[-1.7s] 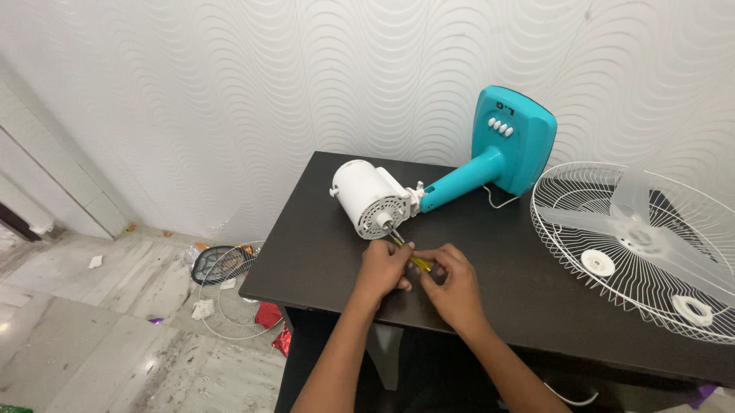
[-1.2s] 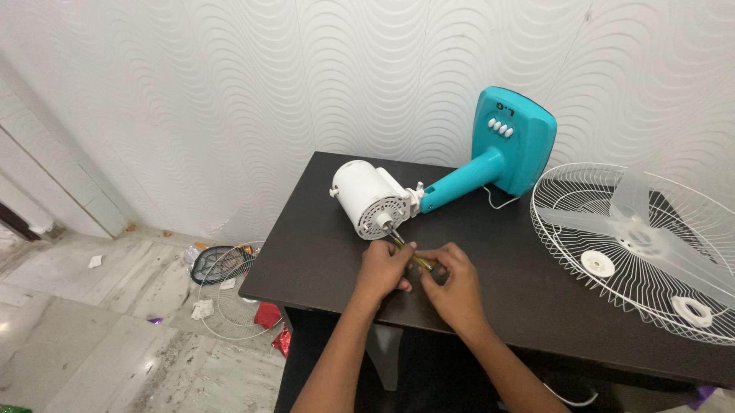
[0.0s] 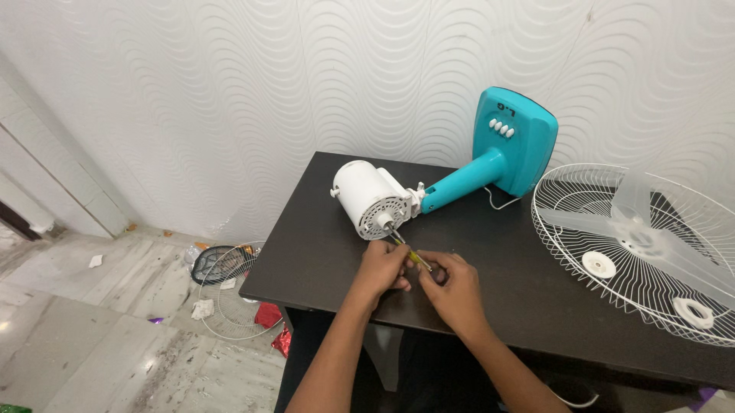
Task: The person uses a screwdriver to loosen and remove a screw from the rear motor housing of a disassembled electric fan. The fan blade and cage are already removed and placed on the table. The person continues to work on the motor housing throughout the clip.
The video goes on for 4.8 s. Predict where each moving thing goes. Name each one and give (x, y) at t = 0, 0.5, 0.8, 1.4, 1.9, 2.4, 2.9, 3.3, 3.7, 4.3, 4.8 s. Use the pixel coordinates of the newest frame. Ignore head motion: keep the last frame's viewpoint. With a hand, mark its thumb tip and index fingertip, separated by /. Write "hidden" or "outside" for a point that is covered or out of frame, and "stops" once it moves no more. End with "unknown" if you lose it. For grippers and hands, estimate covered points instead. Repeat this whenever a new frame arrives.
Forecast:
left hand: (408, 246)/(408, 266) (407, 245)/(407, 265) (415, 246)/(406, 267) (409, 244)/(408, 267) (411, 243)/(424, 258) (411, 245)/(422, 259) stops
right hand: (422, 271)/(422, 250) (418, 268)/(418, 254) (423, 270)/(421, 251) (421, 265)/(420, 253) (427, 260)/(427, 249) (427, 256)/(426, 249) (428, 266)/(424, 256) stops

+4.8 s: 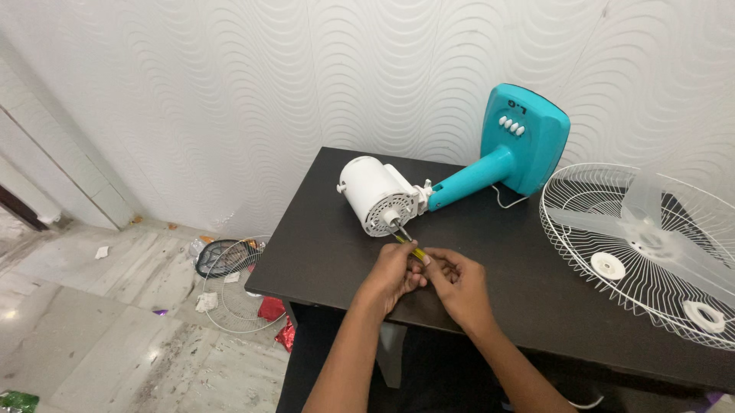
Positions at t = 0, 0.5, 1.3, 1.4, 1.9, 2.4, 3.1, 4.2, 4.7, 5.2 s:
yellow-handled screwdriver: (415, 250) (358, 216) (346, 216) (347, 217) (347, 216) (348, 217) (349, 217) (350, 218) (403, 249) (495, 270)
small metal screw: hidden hidden hidden hidden hidden hidden hidden (401, 225) (493, 228) (586, 230)
left hand: (414, 240)/(422, 258) (364, 224)/(369, 236) (369, 220)/(355, 226) (369, 220)/(355, 226) (369, 220)/(356, 227) (370, 221)/(355, 227) (370, 221)/(357, 227) (372, 221)/(357, 226) (420, 249)/(406, 244) (503, 281)/(489, 271)
right hand: (429, 264)/(427, 253) (419, 255)/(418, 244) (385, 232)/(400, 224) (386, 230)/(400, 225) (389, 230)/(398, 224) (384, 227)/(397, 226) (390, 229)/(397, 224) (393, 234)/(402, 227) (461, 259)/(458, 243) (594, 235)/(595, 229)

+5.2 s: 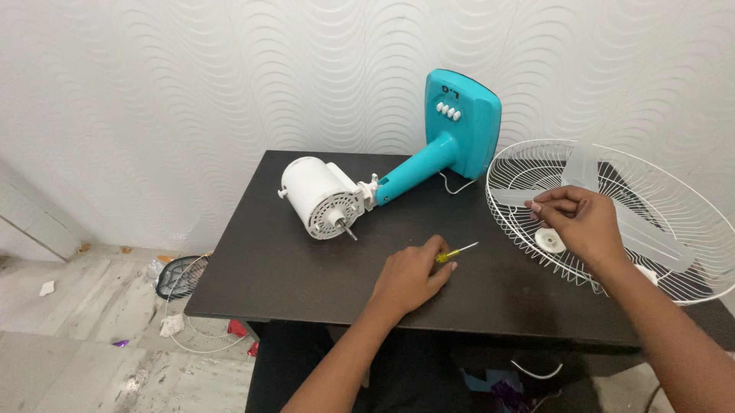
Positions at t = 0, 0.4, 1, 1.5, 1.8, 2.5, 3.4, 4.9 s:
yellow-handled screwdriver: (447, 256) (451, 268) (452, 269) (452, 267) (444, 253) (419, 230) (426, 234) (380, 232)
small metal screw: (529, 205) (525, 213) (513, 209) (513, 204) hidden hidden hidden hidden
left hand: (454, 266)/(441, 257) (454, 273)/(441, 265) (455, 274)/(442, 266) (455, 272)/(442, 265) (449, 262)/(437, 257) (421, 236)/(424, 231) (375, 234)/(371, 214) (336, 208)/(301, 166)
right hand: (536, 209)/(538, 202) (529, 214)/(524, 210) (521, 208)/(516, 205) (516, 199)/(512, 194) (499, 203)/(491, 194) (442, 244)/(432, 235) (424, 229)/(423, 221) (372, 231)/(369, 223)

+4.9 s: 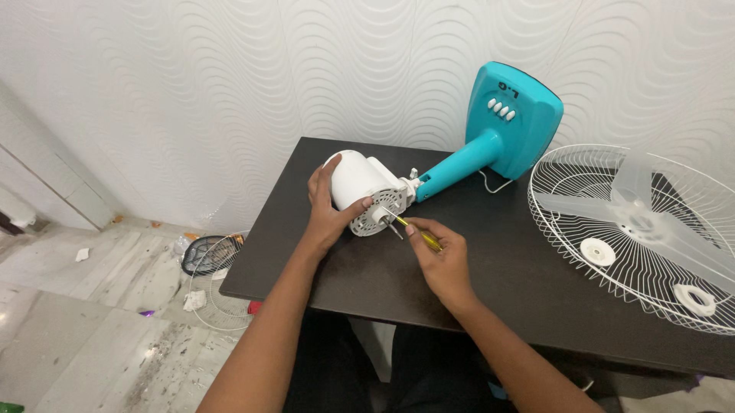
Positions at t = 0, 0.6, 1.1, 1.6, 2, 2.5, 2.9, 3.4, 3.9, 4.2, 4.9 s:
left hand: (371, 202)/(338, 157) (372, 202)/(338, 159) (372, 201)/(339, 158) (371, 202)/(338, 158) (373, 202)/(339, 157) (373, 207)/(341, 159) (372, 206)/(341, 159) (372, 205)/(338, 157) (373, 205)/(338, 160) (372, 205)/(338, 158) (398, 232)/(404, 244)

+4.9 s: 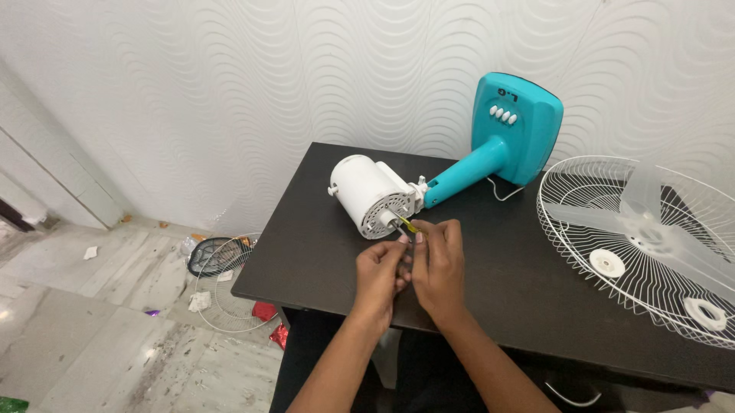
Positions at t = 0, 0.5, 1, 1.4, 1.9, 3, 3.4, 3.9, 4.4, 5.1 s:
left hand: (405, 237)/(410, 249) (416, 229)/(411, 249) (420, 231)/(420, 252) (414, 236)/(413, 251) (416, 236)/(415, 251) (415, 235)/(416, 251) (414, 236)/(422, 248) (414, 234)/(416, 249) (416, 236)/(419, 249) (410, 237)/(422, 242)
right hand: (421, 236)/(417, 224) (427, 239)/(435, 222) (423, 250)/(428, 251) (420, 253)/(430, 253) (421, 255)/(431, 253) (424, 256)/(431, 246) (423, 250)/(431, 255) (417, 255)/(431, 249) (420, 255)/(432, 247) (416, 254)/(427, 256)

